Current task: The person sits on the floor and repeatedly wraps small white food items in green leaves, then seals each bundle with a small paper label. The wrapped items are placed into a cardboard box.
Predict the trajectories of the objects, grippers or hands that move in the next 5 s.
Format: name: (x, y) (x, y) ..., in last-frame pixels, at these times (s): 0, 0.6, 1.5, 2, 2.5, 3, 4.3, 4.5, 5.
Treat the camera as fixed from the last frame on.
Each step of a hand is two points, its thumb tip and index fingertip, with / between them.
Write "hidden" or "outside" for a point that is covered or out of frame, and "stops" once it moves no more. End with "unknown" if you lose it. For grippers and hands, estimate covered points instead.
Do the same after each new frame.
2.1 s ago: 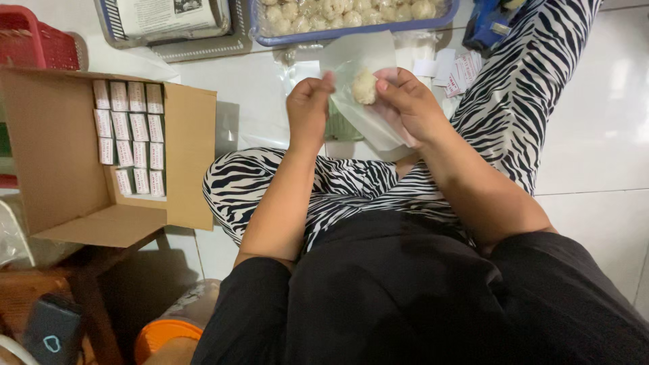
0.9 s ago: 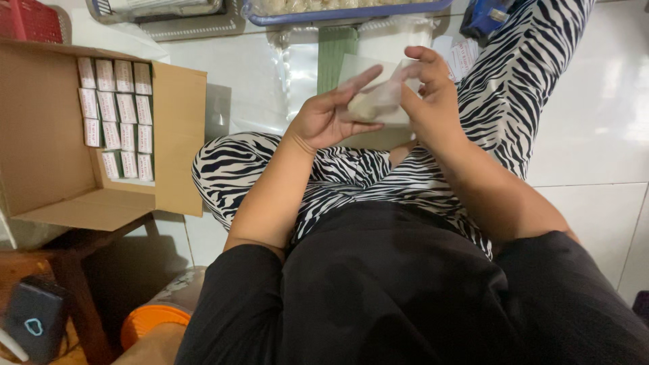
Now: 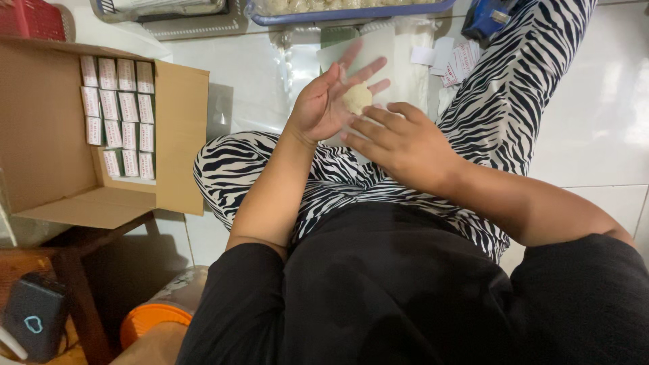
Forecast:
white rice ball: (357, 98) (354, 92) (373, 102) (380, 109) (375, 109) hidden (393, 92) (375, 74) (363, 73)
translucent white wrapping sheet: (359, 91) (360, 87) (380, 99) (391, 98) (384, 103) (368, 98) (395, 87) (375, 68) (364, 76)
green leaf wrapper: (334, 43) (334, 43) (334, 43) (334, 43) (334, 43) (334, 43) (330, 75) (358, 84) (378, 93)
left hand: (333, 64)/(360, 42) (338, 92)/(356, 36) (383, 116)/(383, 93) (384, 125)/(385, 97) (387, 113)/(387, 101) (376, 96)/(383, 82) (320, 63)/(314, 60) (339, 77)/(344, 55) (361, 76)/(367, 65)
right hand: (378, 156)/(352, 136) (384, 158)/(365, 141) (381, 90)/(391, 68) (409, 102)/(415, 66) (393, 99)/(400, 85) (392, 100)/(386, 87) (400, 93)/(396, 88) (384, 82)/(381, 69) (375, 82)/(376, 65)

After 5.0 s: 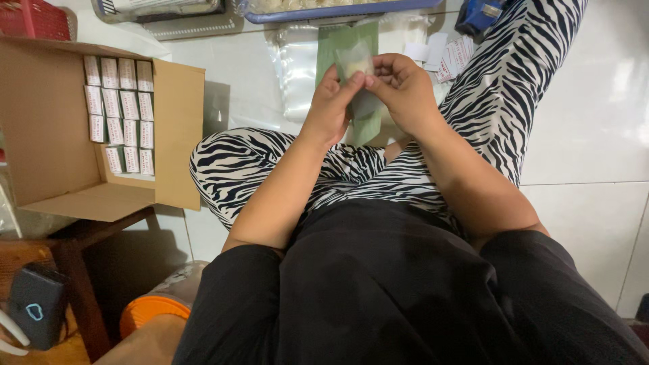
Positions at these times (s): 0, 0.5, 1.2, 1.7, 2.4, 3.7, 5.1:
white rice ball: (357, 70) (354, 80) (366, 97) hidden hidden hidden hidden
translucent white wrapping sheet: (358, 73) (359, 86) (368, 96) hidden hidden hidden hidden
green leaf wrapper: (360, 86) (362, 96) (371, 102) (376, 90) (375, 101) (361, 95) (378, 95)
left hand: (354, 73)/(361, 63) (356, 80)/(361, 69) (370, 102)/(375, 83) (373, 97)/(379, 89) (369, 106)/(371, 90) (340, 102)/(352, 72) (301, 63)/(288, 68)
right hand: (368, 79)/(370, 62) (378, 83)/(387, 58) (364, 135)/(359, 117) (380, 109)/(387, 73) (384, 105)/(379, 99) (373, 115)/(372, 85) (388, 105)/(383, 93)

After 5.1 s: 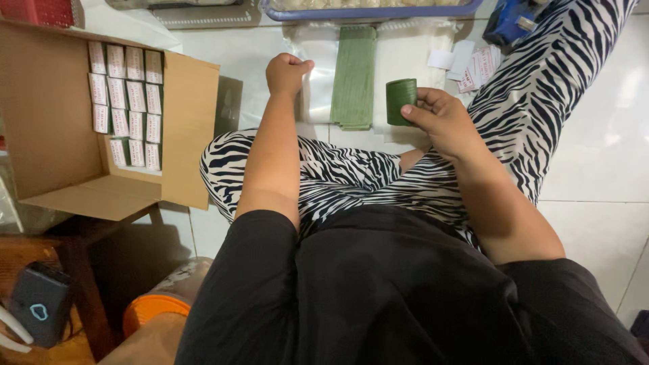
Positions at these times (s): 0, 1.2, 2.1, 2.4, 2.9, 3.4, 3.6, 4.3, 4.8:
green leaf wrapper: (402, 102) (385, 103) (386, 107) (382, 107) (358, 101) (326, 79) (329, 78) (342, 81) (358, 90)
clear plastic sheet: (310, 75) (387, 107) (391, 109) (386, 108) (367, 109) (339, 94) (341, 94) (350, 97) (361, 100)
white paper label with red print: hidden hidden hidden hidden hidden hidden hidden (415, 68) (379, 85)
left hand: (316, 58)/(302, 62) (381, 103)/(372, 83) (381, 111)/(383, 99) (377, 110)/(378, 92) (354, 107)/(345, 79) (321, 81)/(311, 61) (325, 82)/(314, 60) (337, 85)/(325, 61) (352, 94)/(339, 60)
right hand: (407, 110)/(402, 97) (400, 104)/(386, 100) (394, 107)/(384, 103) (390, 108)/(380, 101) (399, 87)/(403, 80) (432, 67)/(441, 49) (436, 63)/(453, 46) (419, 66)/(420, 65) (384, 81)/(389, 79)

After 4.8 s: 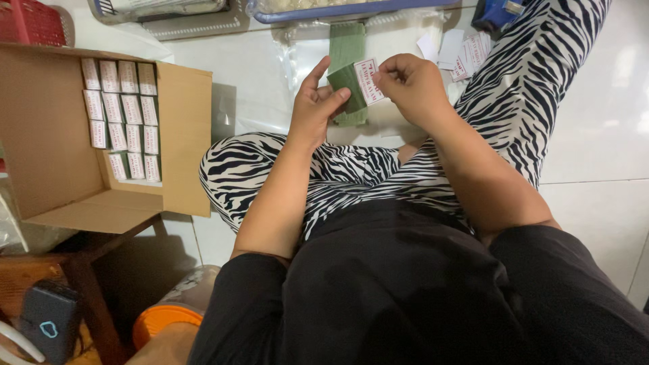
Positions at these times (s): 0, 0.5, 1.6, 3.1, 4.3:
green leaf wrapper: (350, 88) (350, 91) (350, 88) (379, 101) (372, 106)
clear plastic sheet: (354, 97) (354, 98) (353, 95) (379, 101) (374, 102)
white paper label with red print: (370, 81) (361, 90) (351, 89) (375, 113) (378, 96)
left hand: (345, 92)/(329, 60) (351, 95)/(333, 60) (349, 93)/(331, 58) (371, 98)/(372, 83) (362, 91)/(367, 86)
right hand: (375, 77)/(380, 75) (368, 86)/(372, 84) (368, 93)/(363, 74) (386, 103)/(386, 88) (387, 118)/(380, 99)

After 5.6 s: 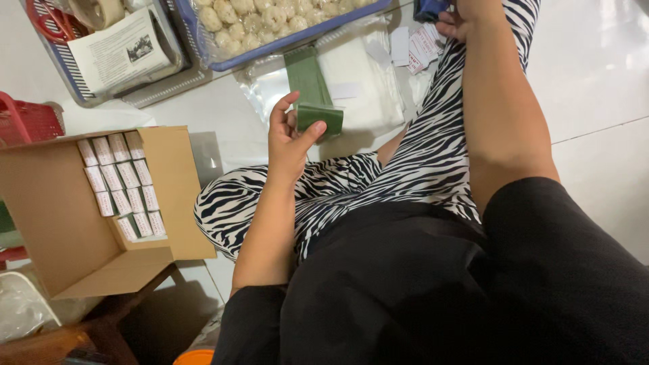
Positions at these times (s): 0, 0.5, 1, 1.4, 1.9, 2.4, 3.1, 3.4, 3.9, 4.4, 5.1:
green leaf wrapper: (319, 121) (312, 117) (325, 110) (327, 114) (337, 116) (335, 117) (323, 114) (327, 115) (336, 134) (336, 133) (337, 142)
clear plastic sheet: (319, 119) (312, 115) (325, 110) (327, 114) (337, 116) (335, 117) (325, 114) (327, 115) (336, 134) (336, 133) (337, 142)
white paper label with red print: hidden hidden hidden hidden hidden hidden (319, 110) (323, 110) (329, 119) (335, 129) (336, 140)
left hand: (322, 127)/(299, 95) (314, 121)/(290, 89) (325, 116)/(304, 88) (336, 119)/(322, 102) (344, 120)/(322, 92) (338, 129)/(326, 108) (326, 133)/(324, 128) (327, 135)/(321, 125) (335, 145)/(325, 123) (336, 160)/(320, 118) (339, 171)/(325, 124)
right hand: outside (440, 9)/(440, 17) (347, 105)/(349, 63) (338, 113)/(344, 49) (344, 121)/(369, 47) (349, 114)/(358, 59) (351, 120)/(355, 74) (343, 120)/(351, 79) (357, 149)/(338, 102) (352, 158)/(338, 108) (354, 162)/(345, 117)

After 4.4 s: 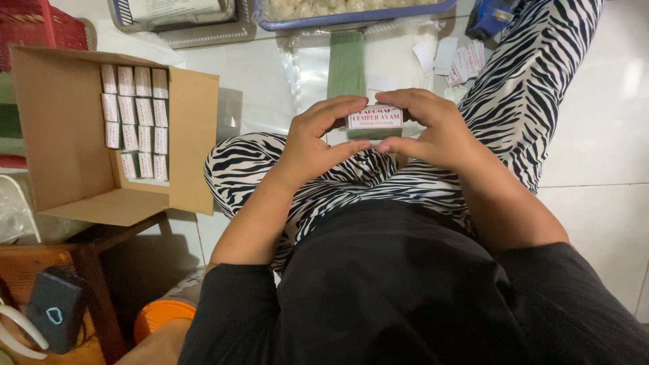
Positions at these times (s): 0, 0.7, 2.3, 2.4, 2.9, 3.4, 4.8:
green leaf wrapper: (374, 121) (374, 129) (100, 148) (105, 163) (132, 176) (126, 169) (114, 166)
clear plastic sheet: (374, 121) (374, 129) (100, 148) (105, 163) (132, 176) (126, 169) (114, 166)
white paper label with red print: (374, 117) (374, 126) (100, 149) (103, 164) (131, 175) (126, 168) (113, 166)
left hand: (367, 147)/(365, 101) (369, 158)/(369, 108) (102, 145)/(80, 140) (115, 156)/(91, 158) (125, 180)/(120, 185) (100, 173)/(110, 162) (391, 99)/(393, 94)
right hand: (382, 150)/(382, 98) (384, 154)/(389, 107) (380, 114)/(378, 86) (376, 119)/(372, 93) (352, 125)/(346, 101) (363, 124)/(359, 101) (420, 76)/(424, 79)

